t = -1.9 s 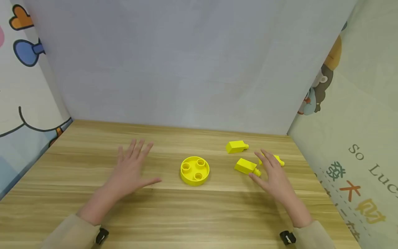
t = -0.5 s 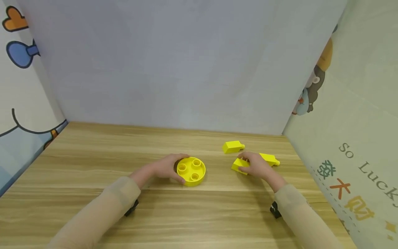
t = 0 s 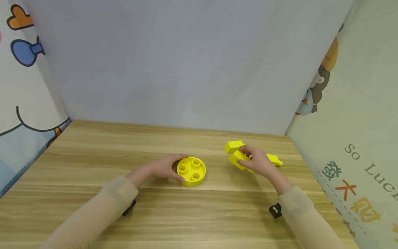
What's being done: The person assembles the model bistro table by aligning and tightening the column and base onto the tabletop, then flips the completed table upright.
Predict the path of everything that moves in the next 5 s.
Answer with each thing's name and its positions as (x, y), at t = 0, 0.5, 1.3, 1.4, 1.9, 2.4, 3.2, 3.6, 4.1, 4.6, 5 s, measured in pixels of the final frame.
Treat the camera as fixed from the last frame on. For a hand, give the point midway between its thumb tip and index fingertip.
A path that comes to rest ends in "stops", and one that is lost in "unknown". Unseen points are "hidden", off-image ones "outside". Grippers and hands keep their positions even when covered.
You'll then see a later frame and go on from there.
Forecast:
yellow square leg with threaded tip: (240, 160) (228, 152) (199, 158) (198, 160) (196, 165) (195, 166) (193, 165) (194, 163) (193, 164) (194, 164) (198, 162)
right hand: (233, 154) (224, 145) (201, 154) (199, 155) (198, 161) (197, 163) (190, 160) (189, 161) (191, 156) (191, 157) (193, 155)

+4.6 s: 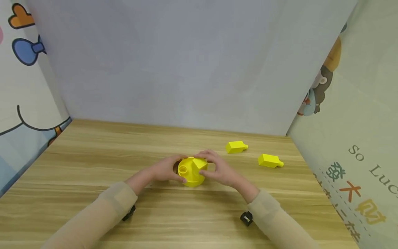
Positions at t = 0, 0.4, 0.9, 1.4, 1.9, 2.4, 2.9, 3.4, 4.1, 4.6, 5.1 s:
right hand: (194, 162) (197, 159) (199, 158) (200, 163) (199, 166) (200, 168) (194, 169) (196, 167) (193, 165) (192, 162) (194, 161)

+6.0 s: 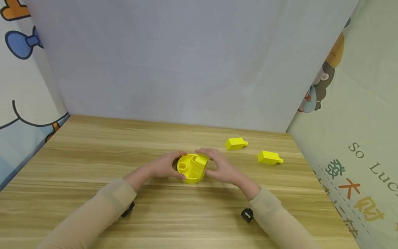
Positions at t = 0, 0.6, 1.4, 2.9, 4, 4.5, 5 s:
yellow square leg with threaded tip: (199, 165) (202, 167) (201, 169) (200, 168) (197, 169) (190, 166) (185, 159)
yellow square leg with threaded tip: (269, 158) (269, 158) (269, 158) (266, 155) (261, 147) (239, 140) (214, 147)
left hand: (186, 163) (186, 163) (186, 163) (201, 165) (196, 165) (187, 160) (182, 150)
right hand: (197, 158) (201, 163) (198, 165) (251, 151) (253, 145) (235, 137) (212, 145)

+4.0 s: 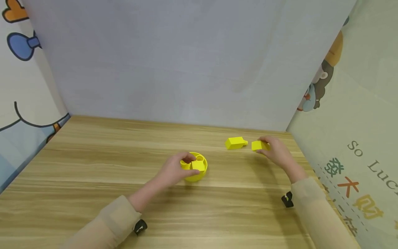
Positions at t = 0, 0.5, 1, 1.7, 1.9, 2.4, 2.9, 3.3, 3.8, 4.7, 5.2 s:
round yellow tabletop with three sockets: (193, 167) (194, 165) (193, 161) (192, 157) (192, 157) (192, 157) (192, 159) (193, 160) (192, 160) (192, 160) (195, 164)
yellow square leg with threaded tip: (197, 168) (190, 166) (185, 158) (182, 150) (182, 150) (183, 149) (182, 152) (182, 152) (182, 152) (182, 152) (184, 157)
yellow square leg with threaded tip: (261, 147) (238, 139) (213, 147) (199, 149) (198, 151) (199, 151) (197, 154) (198, 154) (203, 152) (203, 154) (210, 161)
left hand: (196, 164) (187, 160) (182, 150) (178, 140) (178, 140) (181, 145) (182, 147) (182, 147) (181, 147) (181, 146) (184, 151)
right hand: (252, 145) (234, 137) (212, 144) (198, 145) (197, 147) (198, 149) (194, 145) (194, 147) (199, 147) (201, 146) (204, 154)

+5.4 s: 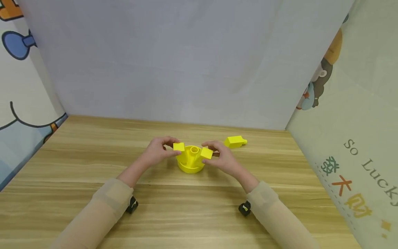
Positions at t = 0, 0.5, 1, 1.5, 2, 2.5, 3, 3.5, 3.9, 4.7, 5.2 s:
yellow square leg with threaded tip: (204, 156) (203, 158) (202, 158) (199, 159) (199, 159) (199, 160) (197, 157) (196, 155) (194, 155) (199, 153) (200, 153)
right hand: (200, 151) (199, 153) (199, 155) (195, 156) (195, 155) (195, 155) (194, 153) (192, 151) (191, 150) (196, 148) (196, 146)

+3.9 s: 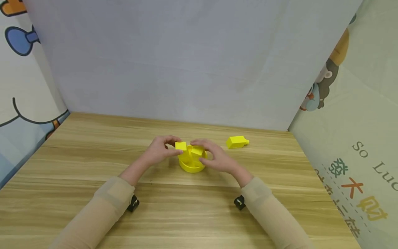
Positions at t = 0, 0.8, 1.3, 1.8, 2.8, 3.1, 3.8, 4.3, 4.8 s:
yellow square leg with threaded tip: (196, 155) (201, 153) (202, 153) (201, 155) (203, 157) (202, 158) (201, 158) (201, 161) (198, 163)
right hand: (193, 150) (198, 148) (198, 146) (200, 149) (199, 153) (199, 152) (202, 155) (224, 142) (228, 140)

